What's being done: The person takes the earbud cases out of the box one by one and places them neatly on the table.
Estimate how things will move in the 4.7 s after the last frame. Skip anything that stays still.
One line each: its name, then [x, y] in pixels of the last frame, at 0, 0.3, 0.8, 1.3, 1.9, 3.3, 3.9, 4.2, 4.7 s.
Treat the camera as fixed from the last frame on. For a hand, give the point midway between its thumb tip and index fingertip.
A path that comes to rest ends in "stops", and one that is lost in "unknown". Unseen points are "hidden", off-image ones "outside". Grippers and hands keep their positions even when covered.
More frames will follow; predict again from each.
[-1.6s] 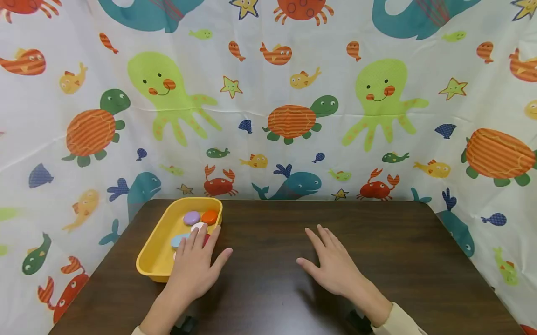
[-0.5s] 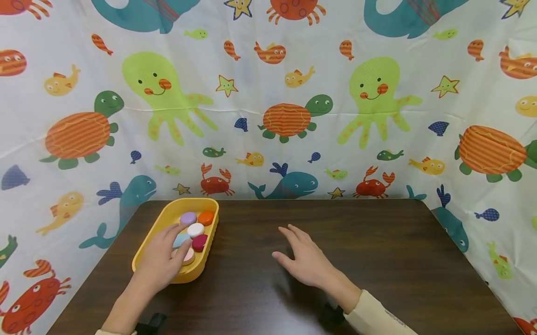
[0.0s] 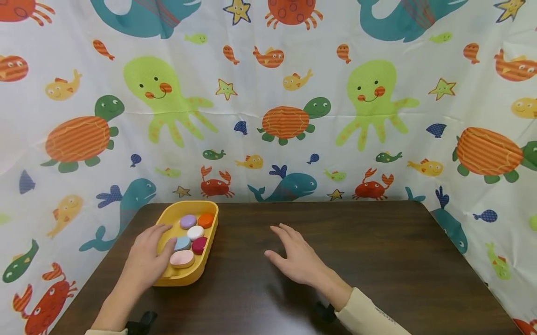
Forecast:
left hand: [161, 231] [154, 229] [148, 223] [151, 211] [152, 210] [143, 228] [141, 232] stops
right hand: [252, 237] [248, 236] [242, 235] [236, 226] [233, 222] [225, 235] unknown

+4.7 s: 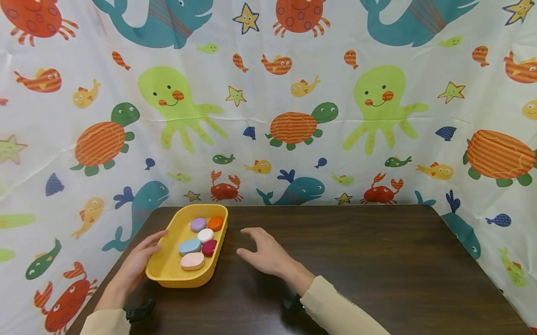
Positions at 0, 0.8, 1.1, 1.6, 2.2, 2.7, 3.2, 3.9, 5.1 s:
right hand: [224, 238] [219, 240] [216, 240] [213, 240] [210, 239] [208, 236] [206, 235] [202, 239] [199, 241]

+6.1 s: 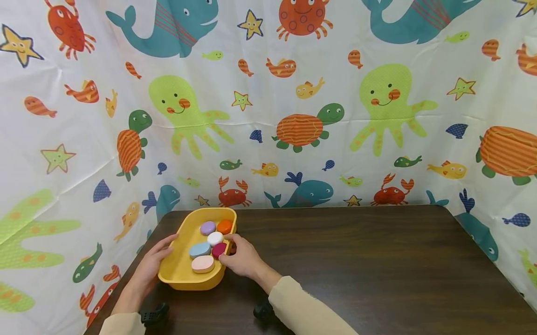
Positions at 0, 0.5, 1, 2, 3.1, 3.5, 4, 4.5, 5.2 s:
yellow plastic box of earbud cases: [198, 248] [198, 250] [199, 250] [202, 244] [208, 249] [210, 248] [212, 241] [214, 234] [216, 233]
left hand: [162, 239] [162, 240] [163, 240] [167, 236] [172, 240] [174, 239] [178, 234] [183, 227] [186, 226]
right hand: [208, 246] [209, 246] [210, 247] [212, 243] [218, 246] [221, 245] [223, 240] [225, 233] [227, 232]

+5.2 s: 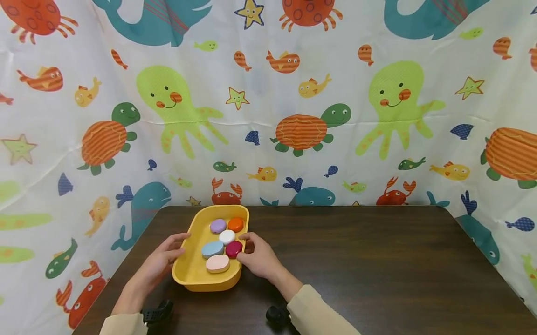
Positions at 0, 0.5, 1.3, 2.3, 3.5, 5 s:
yellow plastic box of earbud cases: [211, 248] [212, 249] [214, 249] [217, 249] [222, 250] [229, 245]
left hand: [174, 239] [175, 240] [177, 239] [180, 240] [184, 241] [192, 236]
right hand: [223, 245] [224, 246] [226, 245] [229, 245] [235, 246] [241, 242]

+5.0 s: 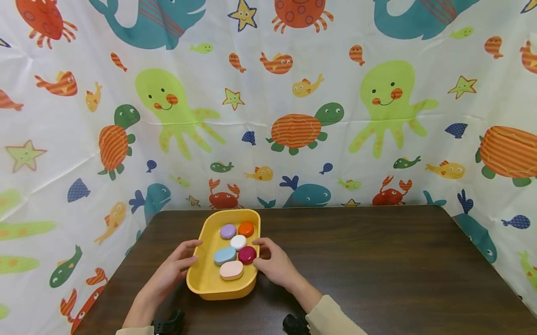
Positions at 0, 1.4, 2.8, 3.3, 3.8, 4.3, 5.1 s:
yellow plastic box of earbud cases: [225, 254] [236, 262] [249, 261] [253, 264] [259, 266] [266, 267] [276, 267]
left hand: [186, 245] [195, 252] [207, 252] [211, 255] [217, 258] [224, 258] [232, 257]
right hand: [237, 250] [248, 258] [260, 258] [264, 259] [270, 261] [277, 262] [286, 263]

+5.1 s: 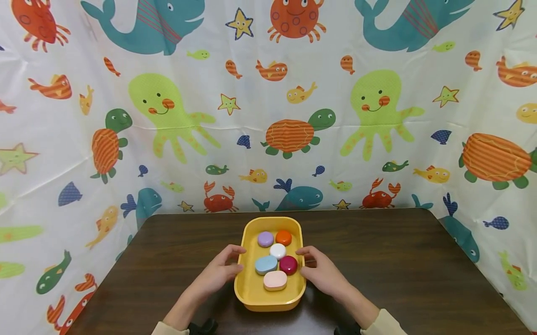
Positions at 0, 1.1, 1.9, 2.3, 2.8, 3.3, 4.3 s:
yellow plastic box of earbud cases: [271, 263] [286, 267] stops
left hand: [229, 255] [242, 259] stops
right hand: [280, 259] [294, 262] [294, 263] [294, 262] [294, 260] [296, 257] [287, 253]

